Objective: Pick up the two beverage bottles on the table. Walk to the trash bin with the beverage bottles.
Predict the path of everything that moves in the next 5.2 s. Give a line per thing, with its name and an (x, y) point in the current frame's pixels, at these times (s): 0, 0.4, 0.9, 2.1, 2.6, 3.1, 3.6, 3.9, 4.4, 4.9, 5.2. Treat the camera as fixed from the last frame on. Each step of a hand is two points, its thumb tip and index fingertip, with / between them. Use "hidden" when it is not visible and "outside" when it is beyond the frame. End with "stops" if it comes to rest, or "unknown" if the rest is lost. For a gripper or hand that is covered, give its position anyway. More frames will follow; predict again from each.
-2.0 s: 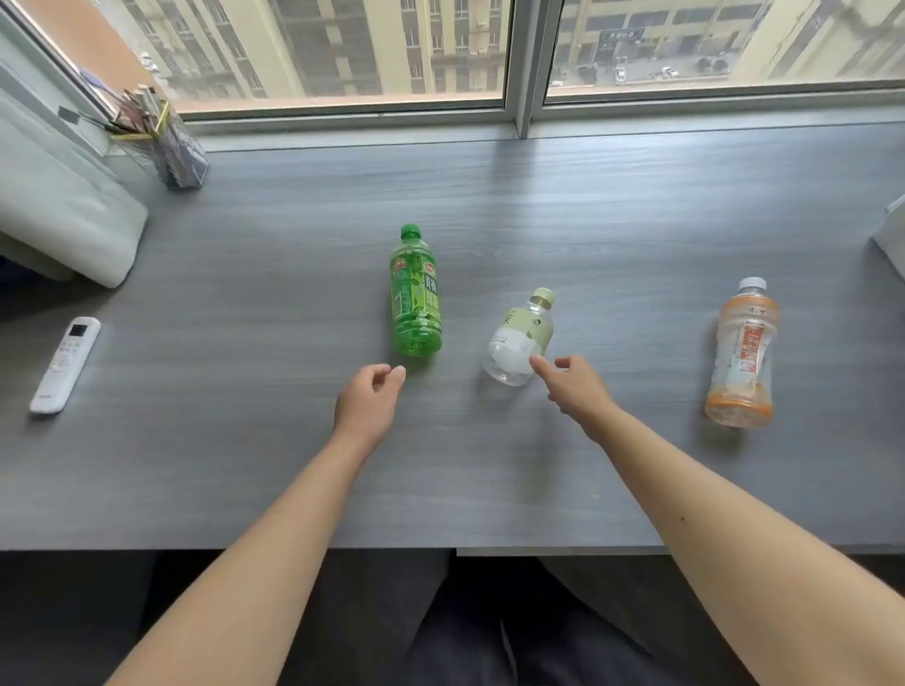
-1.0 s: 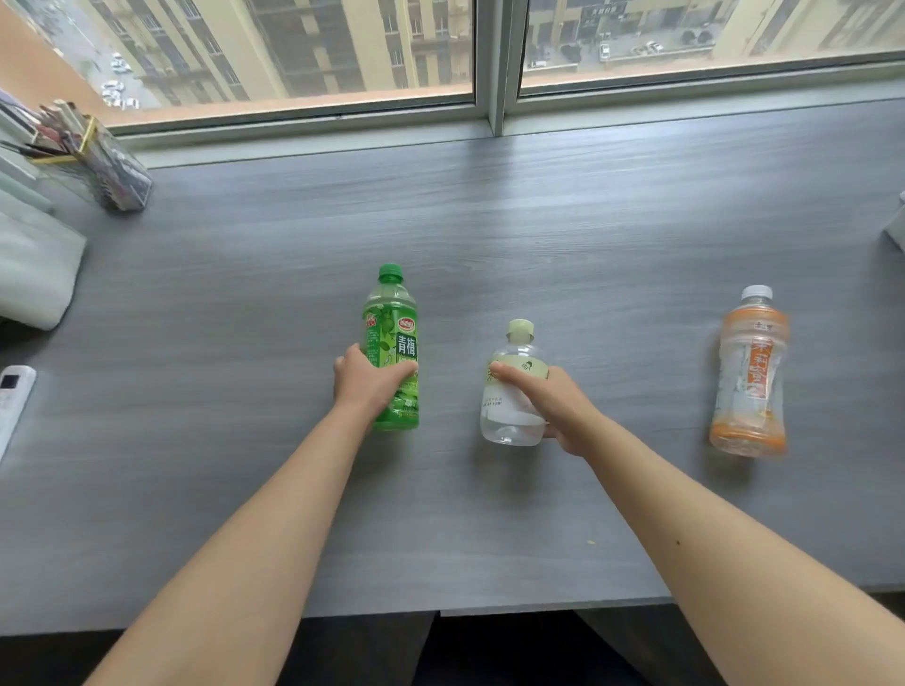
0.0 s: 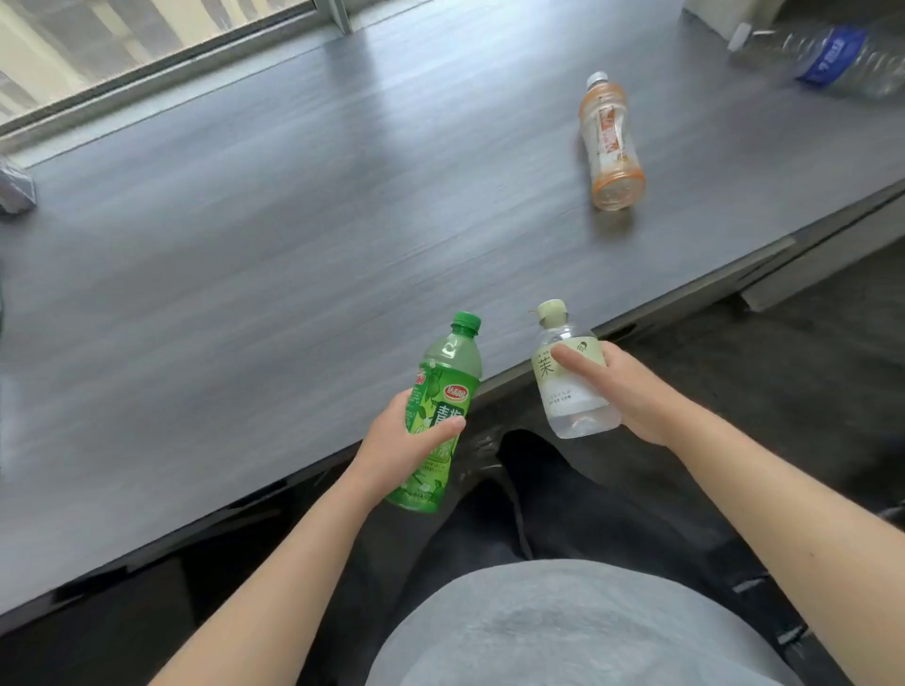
green plastic bottle with green cap: (440, 412) (480, 481) (574, 499) (864, 345) outside outside outside outside outside outside outside
small clear bottle with pale green cap: (573, 375) (733, 562) outside outside outside outside outside outside outside outside outside
left hand: (462, 418)/(442, 399) (492, 498)/(466, 454) (576, 515)/(545, 470) (851, 366)/(801, 330) outside outside outside outside outside outside outside
right hand: (550, 351)/(543, 361) (698, 532)/(701, 525) outside outside outside outside outside outside outside outside outside

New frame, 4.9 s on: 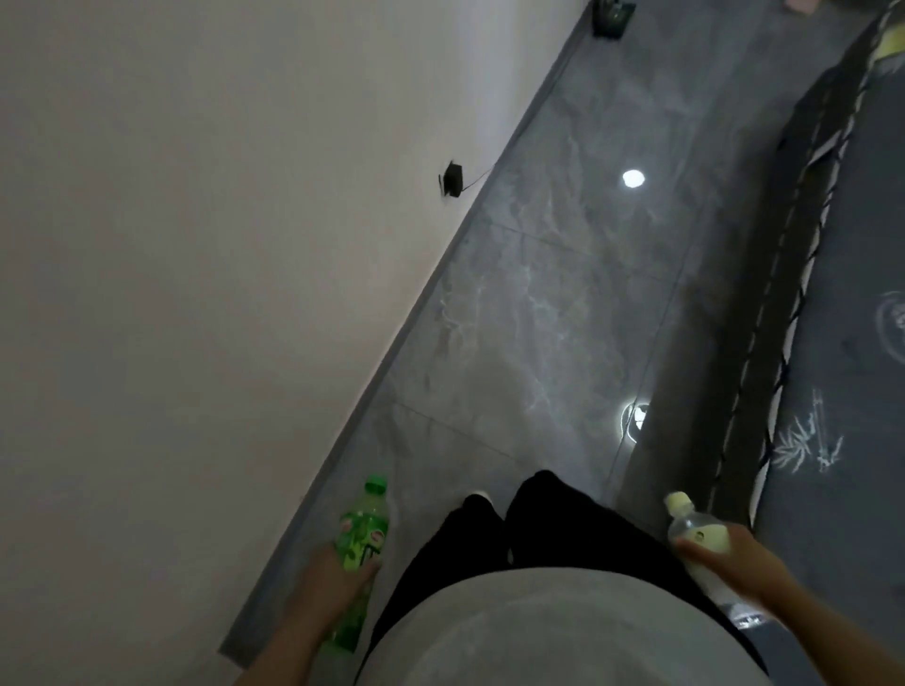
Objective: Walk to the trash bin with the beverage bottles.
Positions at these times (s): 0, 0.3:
green plastic bottle with green cap: (359, 557) (397, 383)
small clear bottle with pale green cap: (713, 559) (719, 521)
left hand: (384, 557)/(371, 550) (418, 384)/(388, 381)
right hand: (680, 558)/(689, 560) (685, 506)/(692, 509)

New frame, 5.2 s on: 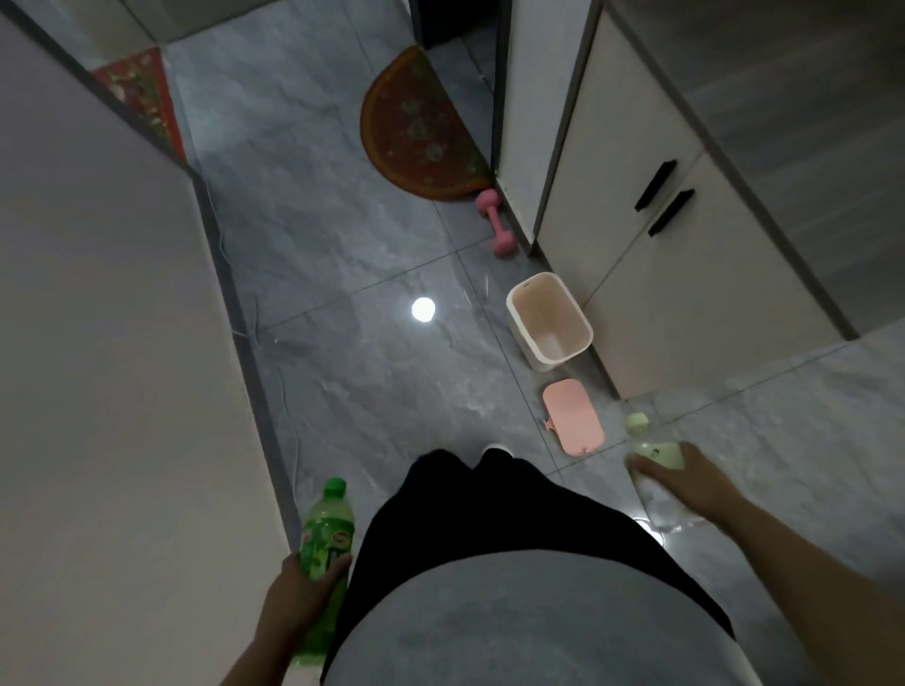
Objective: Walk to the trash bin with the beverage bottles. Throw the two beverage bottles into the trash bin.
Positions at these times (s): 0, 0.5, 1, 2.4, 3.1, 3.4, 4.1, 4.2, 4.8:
green plastic bottle with green cap: (324, 564) (280, 372) (380, 255) (520, 278) (550, 309) (547, 329) (540, 330) stops
small clear bottle with pale green cap: (660, 475) (599, 457) (565, 437) (534, 333) hidden hidden (555, 341) stops
left hand: (351, 557)/(315, 570) (301, 366)/(273, 373) (395, 253)/(379, 245) (514, 286)/(529, 263) (542, 313)/(565, 292) (542, 333)/(563, 321) (540, 325)/(546, 325) (539, 319)/(540, 320) (523, 297)/(510, 303)
right hand: (628, 458)/(651, 468) (562, 418)/(580, 442) (545, 385)/(576, 412) (526, 325)/(546, 323) (540, 336)/(540, 337) (538, 338)/(537, 337) (546, 334)/(542, 333) (546, 336)/(540, 335) (543, 344)/(533, 346)

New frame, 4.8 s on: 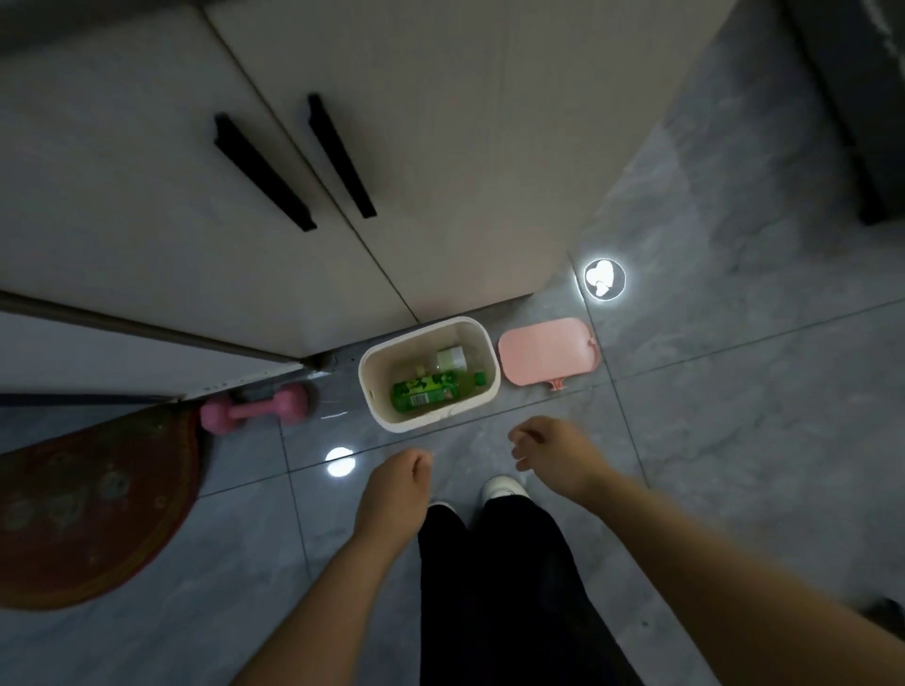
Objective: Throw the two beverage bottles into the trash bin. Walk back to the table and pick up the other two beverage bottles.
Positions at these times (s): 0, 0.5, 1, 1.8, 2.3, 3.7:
left hand: (421, 450)/(426, 471) (425, 600)/(429, 627) outside outside (871, 496)/outside outside
right hand: (517, 433)/(511, 445) (710, 592)/(679, 590) outside outside outside outside

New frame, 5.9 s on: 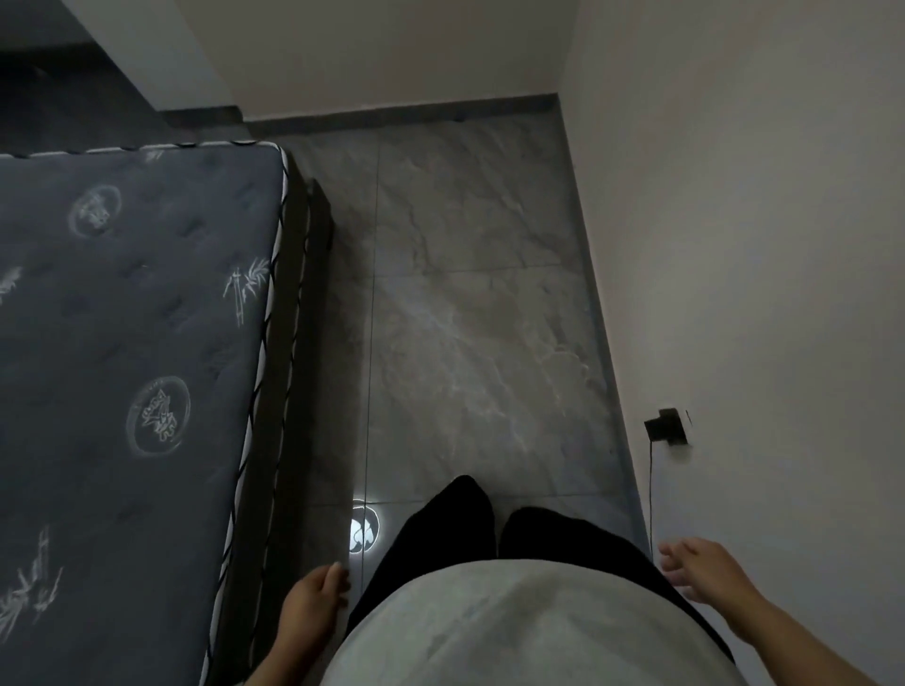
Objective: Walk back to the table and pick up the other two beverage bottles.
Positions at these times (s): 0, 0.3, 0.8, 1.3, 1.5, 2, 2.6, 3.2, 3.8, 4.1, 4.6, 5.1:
left hand: (342, 568)/(354, 593) (362, 402)/(372, 414) (377, 324)/(387, 336) (360, 183)/(370, 195) (363, 128)/(371, 141) (361, 104)/(370, 119) (319, 16)/(328, 11) (310, 19)/(321, 30) (226, 17)/(239, 23) (197, 21)/(208, 20) (159, 27)/(173, 32) (36, 35)/(52, 41)
right hand: (672, 550)/(664, 563) (659, 476)/(654, 498) (629, 242)/(617, 251) (597, 196)/(591, 208) (589, 164)/(583, 178) (539, 41)/(535, 55) outside outside outside outside outside outside

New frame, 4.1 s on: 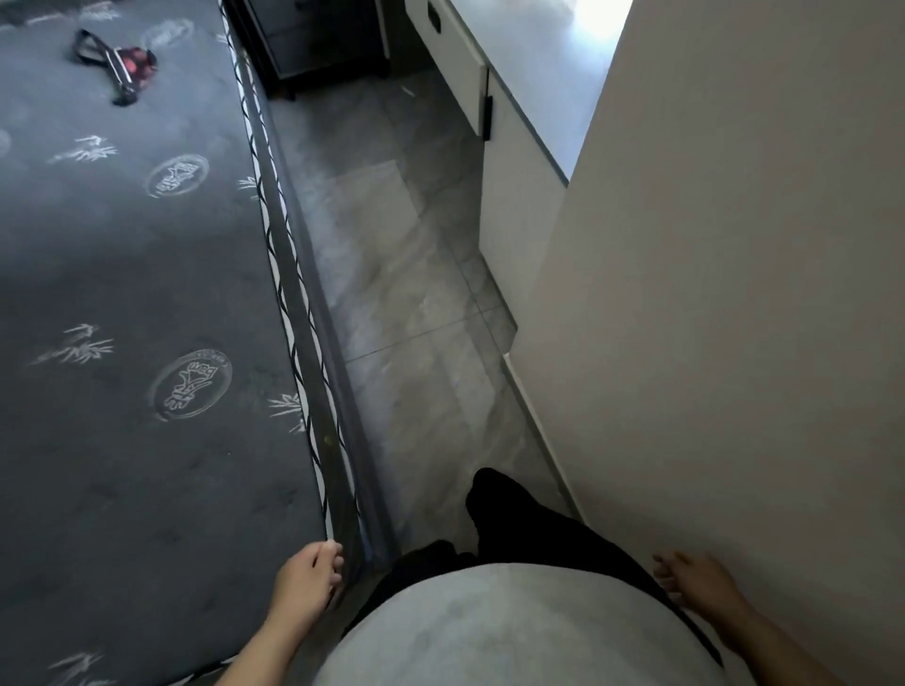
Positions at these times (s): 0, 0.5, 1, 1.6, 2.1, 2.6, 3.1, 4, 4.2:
left hand: (327, 545)/(344, 557) (297, 483)/(313, 494) (254, 297)/(268, 307) (255, 212)/(265, 225) (277, 105)/(283, 117) (333, 76)/(334, 87) (414, 9)/(418, 12) outside outside
right hand: (666, 564)/(655, 575) (576, 358)/(567, 371) (526, 317)/(522, 327) (484, 169)/(473, 175) (468, 185)/(458, 193) (485, 167)/(475, 163) (521, 69)/(514, 60) (619, 16)/(630, 23) (627, 29)/(666, 40)

